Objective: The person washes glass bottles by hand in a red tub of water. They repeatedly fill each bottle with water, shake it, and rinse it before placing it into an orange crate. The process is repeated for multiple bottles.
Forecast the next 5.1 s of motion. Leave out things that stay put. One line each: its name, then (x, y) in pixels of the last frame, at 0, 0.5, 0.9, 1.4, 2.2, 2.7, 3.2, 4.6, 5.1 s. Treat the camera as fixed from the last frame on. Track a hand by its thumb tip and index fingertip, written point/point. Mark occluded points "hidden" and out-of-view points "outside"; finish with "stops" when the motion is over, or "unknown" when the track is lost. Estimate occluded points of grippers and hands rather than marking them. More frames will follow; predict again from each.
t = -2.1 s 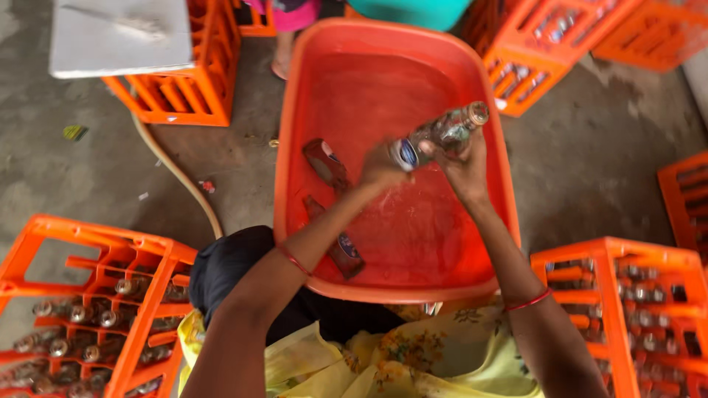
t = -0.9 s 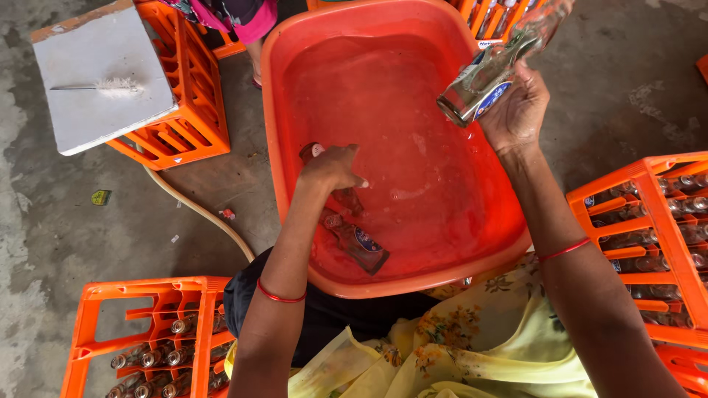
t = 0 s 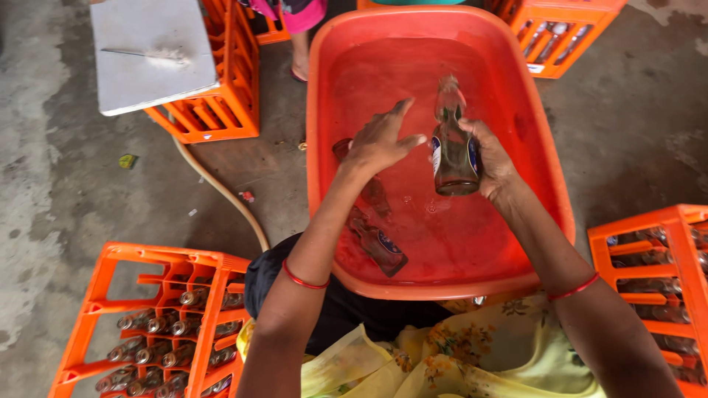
clear glass bottle with blue label: (452, 142) (468, 127) (468, 123) (534, 91) (509, 98) (470, 117) (481, 112) (623, 136) (624, 131)
left hand: (425, 140)/(408, 94) (445, 200)/(418, 106) (457, 180)/(436, 117) (449, 133)/(418, 88) (466, 121)/(463, 118) (466, 132)/(449, 98) (464, 129)/(448, 92) (411, 202)/(402, 176) (411, 198)/(402, 170)
right hand: (463, 119)/(446, 124) (459, 124)/(471, 117) (485, 116)/(470, 113) (569, 68)/(545, 72) (512, 111)/(506, 88) (535, 97)/(511, 95) (532, 107)/(500, 88) (643, 134)/(622, 121) (637, 128)/(621, 119)

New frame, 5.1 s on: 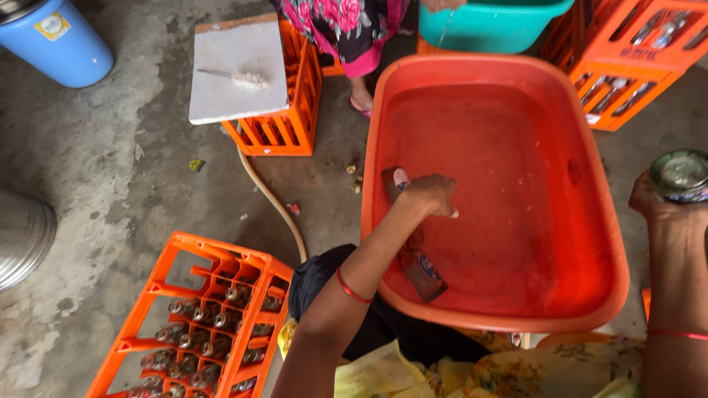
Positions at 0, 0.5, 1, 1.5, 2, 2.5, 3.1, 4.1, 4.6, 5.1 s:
clear glass bottle with blue label: (681, 178) (669, 166) (608, 187) (619, 155) (607, 175) (620, 180) (658, 184) (669, 182) (667, 181) (684, 181)
right hand: (696, 176)/(678, 165) outside/(683, 145) (655, 140)/(633, 139) (627, 145)/(642, 143) (639, 150)/(623, 155) (672, 166)/(652, 164) (706, 175)/(683, 175) outside/(689, 175) outside/(682, 172) outside/(707, 168)

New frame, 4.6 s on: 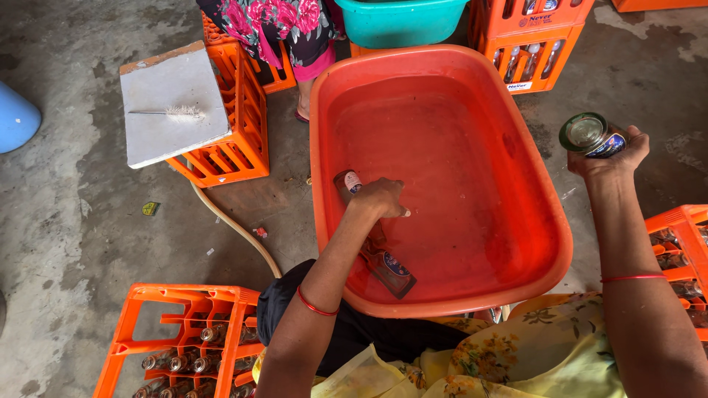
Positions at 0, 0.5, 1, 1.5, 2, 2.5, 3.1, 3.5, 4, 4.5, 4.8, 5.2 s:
clear glass bottle with blue label: (594, 136) (606, 133) (546, 149) (477, 136) (459, 184) (460, 225) (455, 225) (477, 134) (461, 135) (442, 145) stops
left hand: (406, 215)/(399, 185) (407, 215)/(399, 186) (466, 193)/(450, 153) (418, 141)/(429, 156) (433, 205)/(429, 204) (420, 248)/(416, 227) (406, 239)/(399, 212) (401, 228)/(394, 188) (427, 133)/(421, 141) (415, 125)/(400, 146) (416, 125)/(401, 145) (422, 130)/(408, 139)
right hand: (634, 128)/(605, 125) (642, 131)/(622, 118) (570, 119)/(556, 122) (455, 151)/(498, 109) (448, 180)/(456, 164) (447, 223)/(449, 211) (441, 230)/(444, 208) (474, 127)/(487, 115) (507, 112)/(483, 113) (480, 136)/(465, 133) (477, 139)/(454, 137) (477, 143)/(451, 138)

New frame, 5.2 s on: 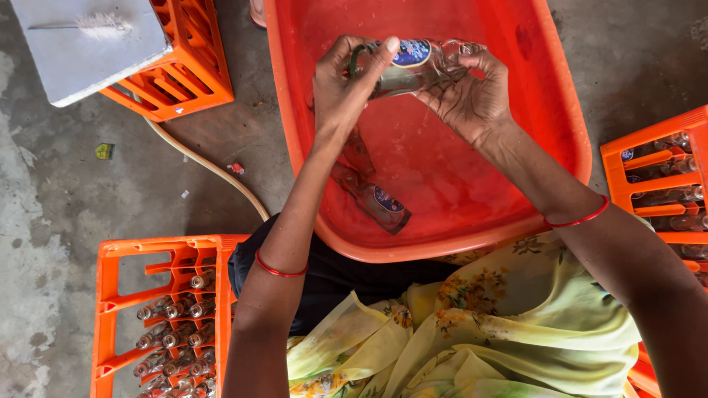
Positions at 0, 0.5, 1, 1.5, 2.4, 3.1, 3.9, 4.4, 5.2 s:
clear glass bottle with blue label: (415, 64) (432, 57) (444, 42) (451, 65) (437, 99) (429, 120) (427, 122) (434, 123) (446, 100)
left hand: (391, 45)/(376, 60) (389, 51)/(377, 45) (365, 57)/(391, 79) (426, 112)/(396, 63) (418, 116)/(444, 99) (443, 148)/(461, 106) (443, 145)/(453, 100) (444, 146)/(460, 109) (449, 131)/(471, 94)
right hand: (465, 56)/(433, 52) (478, 55)/(448, 39) (468, 72)/outside (492, 44)/outside (478, 59)/(477, 77) (446, 77)/(428, 88) (458, 72)/(445, 84) (465, 70)/(460, 79) (493, 42)/(481, 56)

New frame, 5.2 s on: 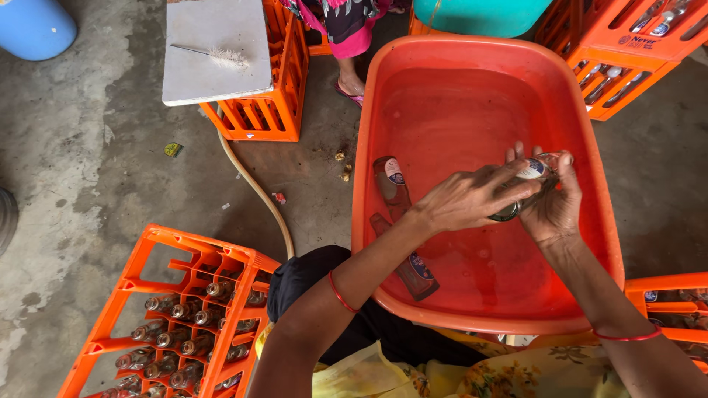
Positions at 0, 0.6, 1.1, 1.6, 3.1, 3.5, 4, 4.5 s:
clear glass bottle with blue label: (522, 186) (544, 145) (482, 176) (205, 209) hidden (219, 277) stops
clear glass bottle with blue label: (394, 187) (394, 187) (394, 187) (394, 187) (429, 201) (491, 228) (504, 216) (559, 190)
left hand: (505, 212)/(539, 187) (508, 163)/(484, 121) (515, 167)/(496, 137) (191, 203)/(188, 211) (243, 187)/(240, 170) (469, 252)/(469, 201) (466, 222)/(466, 202) (503, 224)/(493, 183)
right hand: (569, 151)/(554, 159) (527, 156)/(565, 118) (469, 185)/(496, 128) (472, 213)/(473, 164) (428, 206)/(436, 188) (494, 221)/(500, 218) (519, 191)/(524, 195) (569, 154)/(573, 141)

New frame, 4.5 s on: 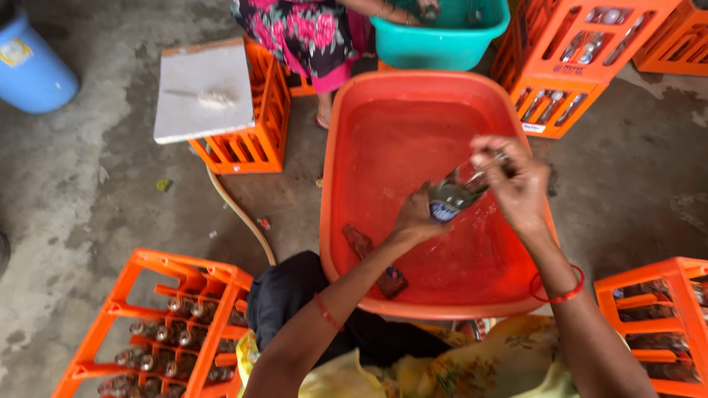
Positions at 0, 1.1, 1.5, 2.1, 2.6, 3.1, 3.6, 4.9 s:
clear glass bottle with blue label: (465, 186) (466, 157) (474, 147) (520, 154) (495, 188) (519, 143) (554, 149) (570, 159)
left hand: (445, 229)/(435, 192) (461, 222)/(453, 213) (465, 189)/(462, 207) (445, 206)/(434, 163) (407, 255)/(408, 244) (409, 218)/(413, 187) (410, 225)/(407, 197) (414, 220)/(414, 190)
right hand: (476, 157)/(477, 145) (500, 167)/(464, 133) (489, 165)/(477, 127) (504, 153)/(523, 132) (470, 188)/(491, 169) (491, 156)/(512, 135) (575, 131)/(572, 131) (607, 151)/(577, 145)

